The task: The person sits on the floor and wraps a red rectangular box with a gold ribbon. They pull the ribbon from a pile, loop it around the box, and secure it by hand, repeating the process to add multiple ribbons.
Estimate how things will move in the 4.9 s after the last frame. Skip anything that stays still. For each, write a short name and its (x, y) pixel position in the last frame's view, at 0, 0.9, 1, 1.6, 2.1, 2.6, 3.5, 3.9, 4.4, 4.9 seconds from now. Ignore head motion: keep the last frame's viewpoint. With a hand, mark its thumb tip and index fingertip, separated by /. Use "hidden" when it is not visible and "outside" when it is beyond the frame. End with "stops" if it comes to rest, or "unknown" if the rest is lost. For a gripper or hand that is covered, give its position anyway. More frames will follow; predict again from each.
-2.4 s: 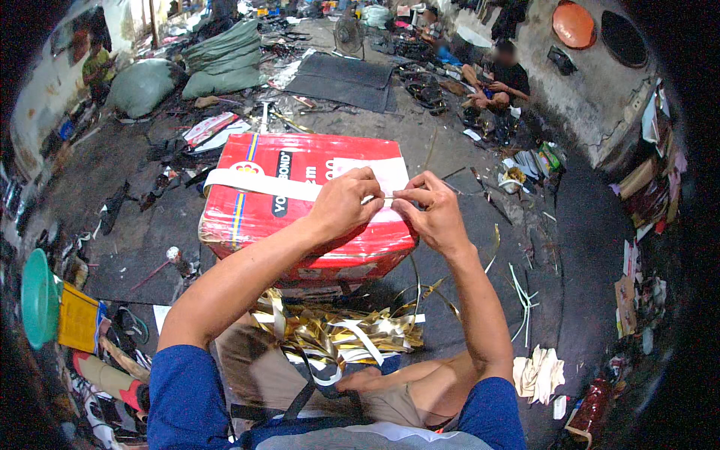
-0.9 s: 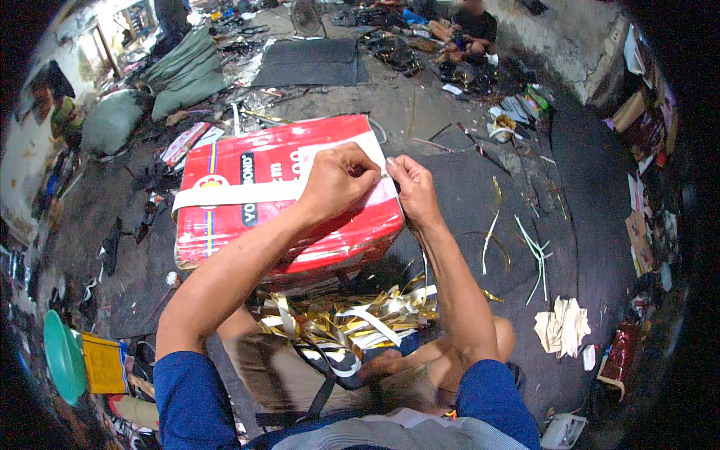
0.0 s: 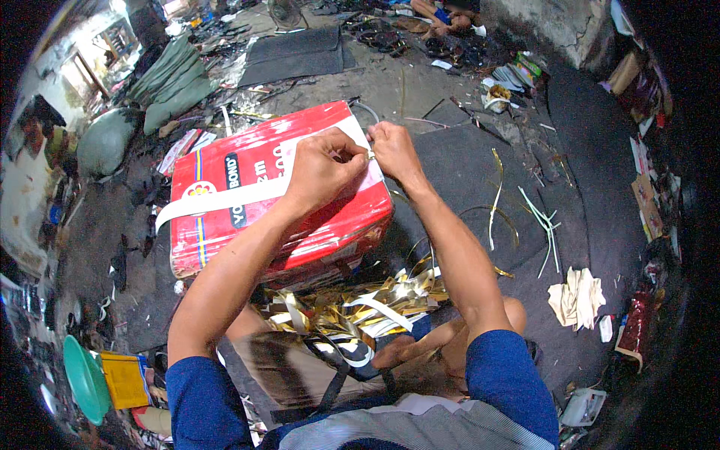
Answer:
gold ribbon with white backing: (268, 190) (381, 168) (372, 170) (381, 190) (388, 199) (400, 201) (496, 224) (482, 343) (455, 247) (441, 222)
left hand: (362, 154)/(359, 155) (364, 155)/(359, 155) (361, 156)/(357, 156) (355, 157)/(354, 158) (347, 167)/(356, 159) (357, 158)/(364, 153) (424, 213)/(419, 165) (405, 337)/(408, 347) (350, 358)/(350, 367) (365, 327)/(362, 323)
right hand: (368, 126)/(369, 138) (388, 210)/(390, 213) (387, 211)/(387, 213) (392, 228)/(398, 226) (395, 236)/(402, 231) (405, 240)/(414, 236) (461, 174)/(463, 174) (523, 159)/(523, 161) (525, 117)/(528, 117) (396, 307)/(390, 284)

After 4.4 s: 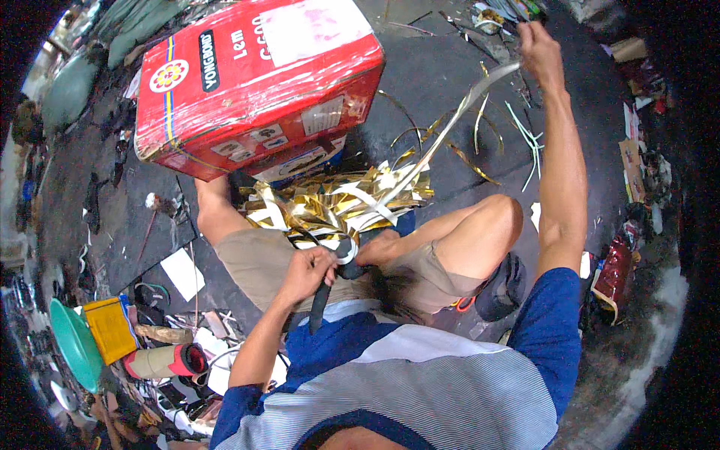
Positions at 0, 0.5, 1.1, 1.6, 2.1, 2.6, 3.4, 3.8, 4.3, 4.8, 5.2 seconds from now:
gold ribbon with white backing: (450, 121) (433, 76) stops
gold ribbon with white backing: hidden (368, 196) (290, 175) (229, 66) (231, 68) (228, 67) (240, 78) (252, 74) (252, 77) (246, 81) (307, 57)
left hand: (334, 252)/(334, 264) (349, 217)/(344, 214) (213, 221)/(207, 204) (222, 46)/(210, 18) (328, 43)/(324, 39) (330, 43)/(324, 41) (350, 39)/(347, 37) (363, 33)/(356, 35) (361, 33)/(358, 34) (356, 33)/(353, 33) (351, 32)/(350, 32)
right hand: (523, 24)/(526, 27) (384, 189)/(377, 164) (380, 149)/(377, 139) (323, 34)/(326, 20) (348, 40)/(349, 29) (349, 39)/(348, 32) (367, 19)/(371, 37) (371, 23)/(373, 39) outside/(369, 18) (366, 27)/(364, 43) (374, 77)/(375, 86)

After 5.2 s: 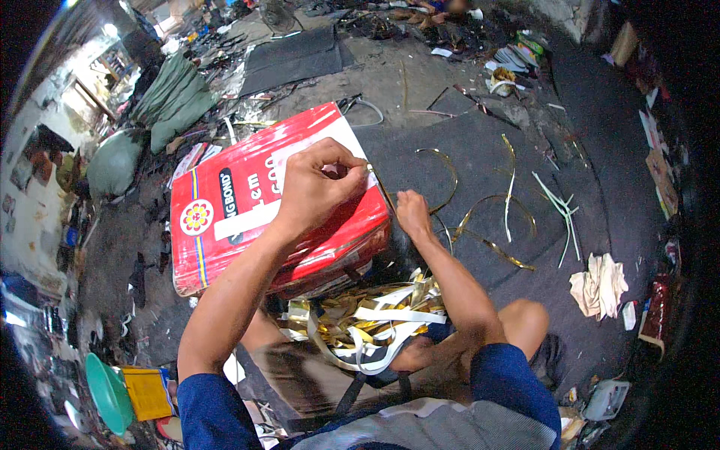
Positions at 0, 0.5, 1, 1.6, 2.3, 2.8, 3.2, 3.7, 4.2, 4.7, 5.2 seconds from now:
gold ribbon with white backing: (326, 186) (377, 183) (394, 164) (382, 181) (391, 191) (396, 194) (403, 193) (411, 190) (447, 172) (433, 231) (433, 231)
left hand: (358, 169)/(356, 170) (357, 169)/(355, 171) (350, 172)/(349, 173) (355, 173)/(352, 175) (356, 176)/(361, 171) (353, 180)/(360, 173) (347, 183)/(362, 175) (344, 194)/(357, 175) (370, 203)/(375, 148) (391, 294)/(409, 259) (331, 366)/(326, 365)
right hand: (397, 189)/(400, 198) (404, 210)/(405, 212) (468, 180)/(467, 181) (373, 150)/(372, 167) (392, 170)/(392, 184) (396, 173)/(396, 187) (404, 173)/(404, 186) (412, 167)/(412, 180) (454, 146)/(459, 153) (381, 322)/(370, 302) (372, 361)/(381, 342)

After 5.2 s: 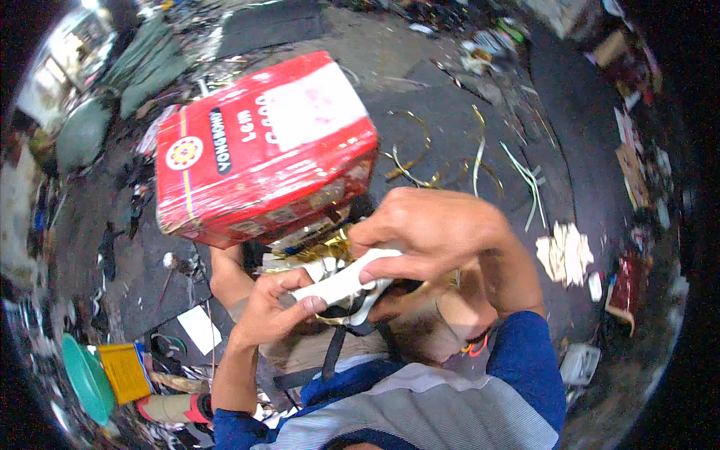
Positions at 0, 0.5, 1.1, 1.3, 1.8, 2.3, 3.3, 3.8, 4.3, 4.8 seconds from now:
gold ribbon with white backing: (343, 281) (299, 188) (226, 148) (231, 151) (227, 151) (231, 149) (250, 150) (253, 150) (250, 154) (249, 160)
left hand: (320, 300)/(314, 301) (217, 281)/(221, 287) (315, 115)/(307, 93) (325, 115)/(318, 107) (324, 121)/(318, 116) (326, 114)/(321, 115) (346, 103)/(341, 106) (355, 97)/(349, 99) (344, 104)/(342, 103) (341, 103)/(339, 102)
right hand: (370, 277)/(375, 261) (407, 102)/(407, 90) (326, 111)/(325, 99) (335, 111)/(337, 99) (339, 118)/(339, 111) (339, 112)/(341, 105) (356, 95)/(362, 110) (352, 62)/(361, 85) (354, 83)/(353, 97) (367, 102)/(367, 112)

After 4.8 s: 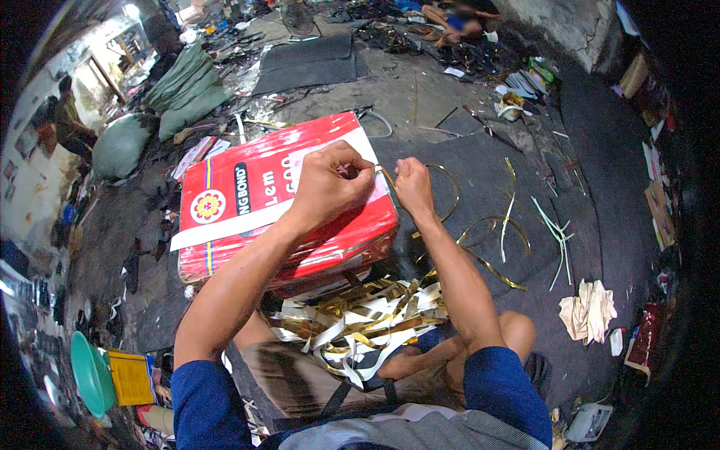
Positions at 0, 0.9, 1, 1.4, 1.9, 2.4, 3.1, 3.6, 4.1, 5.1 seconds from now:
gold ribbon with white backing: (276, 214) (333, 190) (341, 181) (387, 184) (403, 207) (420, 200) hidden hidden hidden hidden
gold ribbon with white backing: hidden hidden hidden hidden hidden hidden hidden (307, 310) (229, 205) (262, 203)
left hand: (369, 169)/(367, 168) (369, 164)/(364, 167) (370, 165)/(365, 168) (369, 166)/(362, 170) (368, 173)/(374, 167) (351, 184)/(368, 163) (387, 293)/(409, 272) (252, 304)/(242, 308) (291, 177)/(287, 148) (355, 186)/(350, 180)
right hand: (398, 160)/(399, 171) (377, 133)/(382, 147) (381, 145)/(385, 159) (397, 182)/(399, 195) (410, 205)/(413, 215) (432, 196)/(437, 199) (362, 332)/(365, 328) (373, 311)/(378, 312) (346, 180)/(352, 157) (369, 187)/(369, 176)

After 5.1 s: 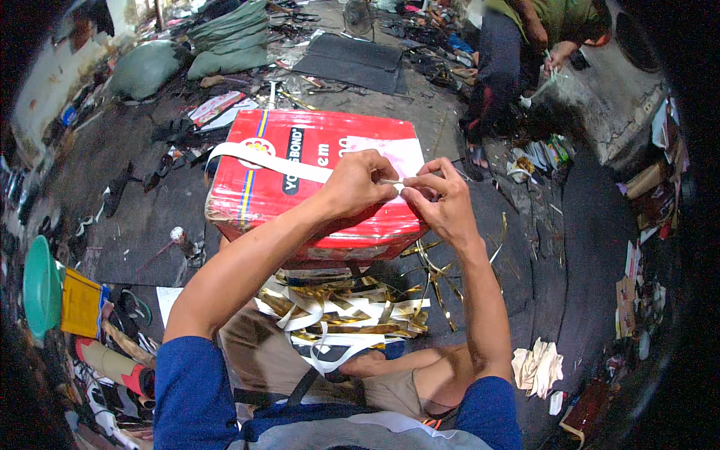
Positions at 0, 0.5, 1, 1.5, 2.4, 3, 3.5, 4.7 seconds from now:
gold ribbon with white backing: (304, 171) (306, 172) (311, 170) (317, 178) (312, 181) (346, 184) (409, 178) (409, 214)
left hand: (394, 188)/(390, 181) (392, 183)/(386, 181) (403, 181)/(398, 178) (416, 182)/(412, 182) (412, 180)/(409, 179) stops
right hand: (408, 192)/(411, 184) (406, 188)/(412, 182) (421, 169)/(420, 182) (424, 176)/(423, 191) (421, 164)/(417, 171) (416, 207)/(414, 213) (460, 168)/(450, 175) (408, 215)/(405, 226)

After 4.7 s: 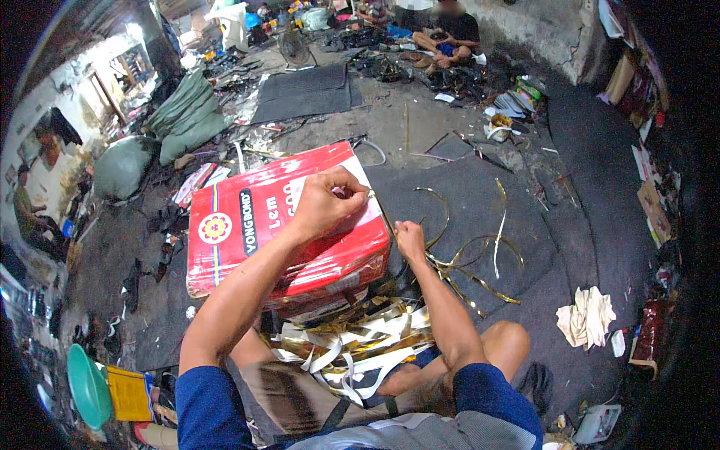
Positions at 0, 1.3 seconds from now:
gold ribbon with white backing: (388, 223) (413, 309)
left hand: (361, 193)/(358, 196) (361, 353)/(362, 357)
right hand: (395, 222)/(397, 233) (455, 222)/(462, 228)

